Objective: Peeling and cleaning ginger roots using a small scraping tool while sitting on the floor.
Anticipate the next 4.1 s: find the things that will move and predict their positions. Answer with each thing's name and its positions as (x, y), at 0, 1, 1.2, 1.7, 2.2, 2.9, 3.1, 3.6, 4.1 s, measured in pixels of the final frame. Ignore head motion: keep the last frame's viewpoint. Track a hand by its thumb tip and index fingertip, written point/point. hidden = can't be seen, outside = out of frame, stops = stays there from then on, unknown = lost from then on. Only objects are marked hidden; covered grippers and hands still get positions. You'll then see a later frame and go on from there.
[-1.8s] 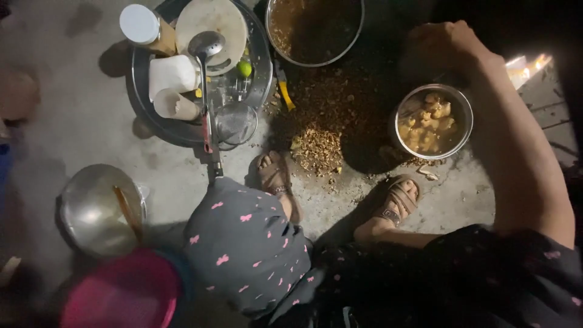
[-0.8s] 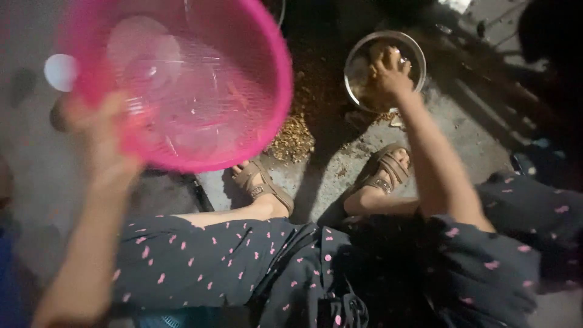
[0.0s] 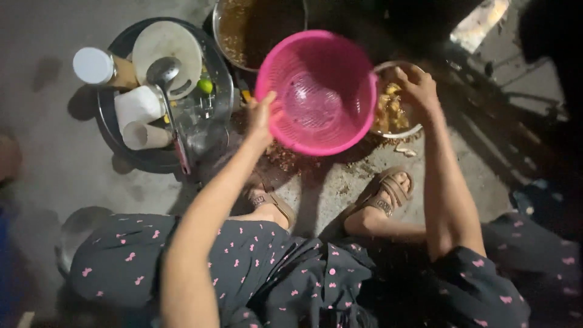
pink plastic colander: (315, 93) (370, 34) (369, 30) (372, 25) (361, 14) (376, 19) (377, 17) (343, 40) (315, 42)
yellow-handled scraper: (246, 95) (246, 95) (246, 95) (248, 101) (249, 105) (242, 55) (236, 55) (185, 118) (197, 95)
large steel bowl of brown water: (253, 27) (253, 27) (253, 27) (253, 27) (253, 27) (253, 27) (253, 27) (253, 27) (241, 30)
left hand: (277, 88)/(267, 91) (235, 70)/(233, 71) (255, 61)/(240, 41) (253, 85)/(245, 79) (253, 119)/(242, 118) (248, 60)/(238, 53) (242, 51)/(253, 57) (200, 115)/(187, 108) (270, 71)/(268, 75)
right hand: (395, 81)/(396, 72) (399, 78)/(399, 76) (398, 81)/(394, 79) (398, 72)/(404, 71) (381, 68)/(389, 60) (394, 63)/(398, 64) (396, 66)/(401, 66) (375, 83)/(379, 80) (347, 83)/(353, 78)

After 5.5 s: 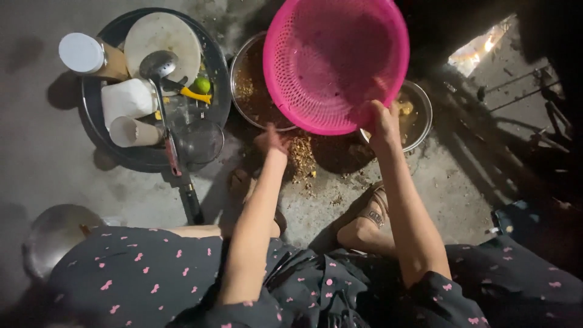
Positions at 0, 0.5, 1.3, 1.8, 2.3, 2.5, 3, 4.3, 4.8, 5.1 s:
pink plastic colander: (336, 62) (354, 46) (323, 57) (287, 69) (285, 76) (284, 74) (280, 84) (268, 84) (270, 82) (267, 79)
small knobby ginger piece: hidden hidden hidden hidden hidden (400, 109) (351, 76) (262, 94) (262, 93) (259, 90)
left hand: (272, 124)/(271, 124) (270, 66)/(249, 44) (258, 48)/(276, 18) (277, 111)/(264, 98) (274, 123)/(263, 104) (275, 125)/(259, 102) (251, 118)/(247, 106) (242, 114)/(244, 109) stops
right hand: (369, 102)/(373, 99) (407, 64)/(408, 49) (365, 85)/(378, 59) (389, 132)/(379, 113) (390, 119)/(393, 103) (405, 109)/(410, 89) (360, 69)/(364, 63) (387, 113)/(389, 100) (364, 119)/(380, 116) (373, 103)/(383, 105)

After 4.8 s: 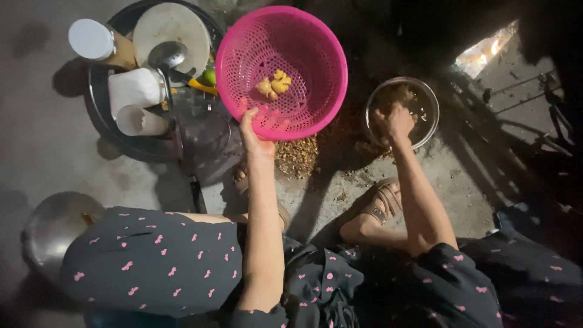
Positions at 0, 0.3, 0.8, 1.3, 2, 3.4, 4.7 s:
pink plastic colander: (281, 74) (278, 71) (280, 69) (295, 74) (282, 70) (286, 68) (294, 76)
handful of ginger pieces: hidden (392, 106) (415, 93) (302, 71) (291, 65) (293, 64) (316, 80)
handful of ginger pieces: hidden hidden hidden hidden hidden (401, 95) (297, 72)
left hand: (253, 105)/(254, 102) (251, 103)/(252, 101) (253, 100)/(253, 99) (266, 96)/(260, 92) (259, 100)/(257, 97) (262, 97)/(255, 91) (269, 99)/(258, 88)
right hand: (374, 114)/(390, 111) (385, 97)/(394, 99) (416, 81)/(427, 80) (389, 45)/(399, 21) (391, 105)/(391, 91) (396, 106)/(394, 87) (321, 66)/(340, 9)

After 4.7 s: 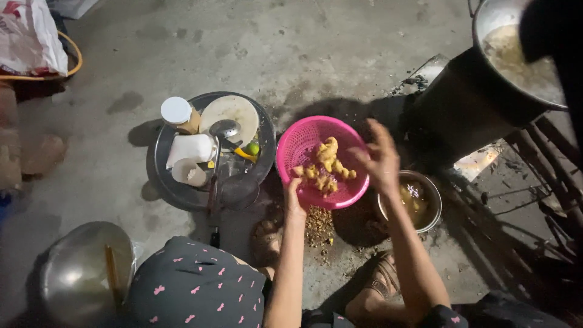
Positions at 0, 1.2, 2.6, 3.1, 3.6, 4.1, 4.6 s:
pink plastic colander: (323, 162) (315, 156) (318, 153) (321, 157) (312, 156) (334, 142) (370, 129)
handful of ginger pieces: (340, 168) (331, 159) (335, 156) (337, 161) hidden hidden hidden
handful of ginger pieces: (326, 159) (317, 151) (321, 146) (323, 150) hidden hidden hidden
handful of ginger pieces: hidden hidden (414, 196) (424, 159) (313, 154) (333, 143) (366, 131)
left hand: (301, 175)/(293, 166) (292, 173)/(285, 170) (295, 175)/(291, 170) (298, 179)/(295, 171) (293, 175)/(289, 173) (277, 158)/(273, 153) (282, 165)/(281, 160)
right hand: (348, 156)/(366, 123) (421, 186)/(435, 185) (408, 191)/(415, 188) (421, 161)/(427, 158) (378, 149)/(395, 133) (362, 175)/(367, 171) (390, 172)/(396, 168)

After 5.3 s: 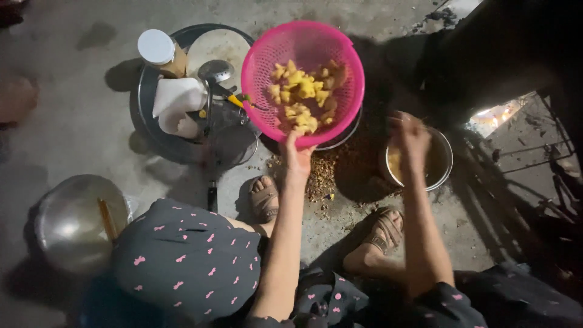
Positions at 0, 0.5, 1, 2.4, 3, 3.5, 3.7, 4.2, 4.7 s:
pink plastic colander: (302, 85) (306, 88) (305, 90) (319, 91) stops
handful of ginger pieces: hidden hidden hidden hidden (415, 157) (427, 150) (429, 160) (361, 87) (313, 91)
left hand: (302, 128)/(290, 121) (299, 131)/(291, 125) (299, 132)/(291, 124) (308, 136)/(300, 126) (306, 137)/(298, 127) (305, 138)/(301, 129) stops
right hand: (396, 119)/(388, 120) (403, 159)/(409, 157) (415, 159)/(414, 152) (394, 159)/(411, 147) (407, 155)/(415, 149) (416, 147)/(424, 145) (423, 154)/(423, 148) (392, 88)/(400, 59) (394, 161)/(417, 144)

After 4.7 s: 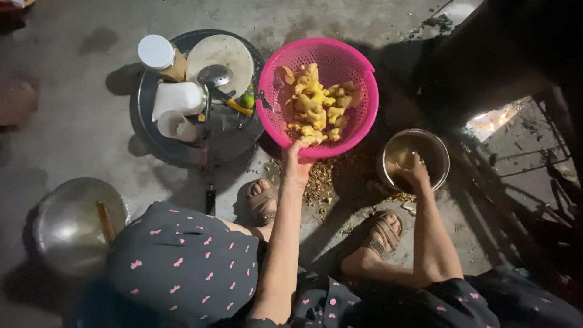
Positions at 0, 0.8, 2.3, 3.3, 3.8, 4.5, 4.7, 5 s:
right hand: (391, 166)/(413, 150) (401, 163)/(406, 160) (385, 171)/(403, 152) (384, 162)/(391, 160) (392, 159)/(396, 156) (398, 104)/(406, 80) (400, 137)/(407, 137) (381, 165)/(391, 157)

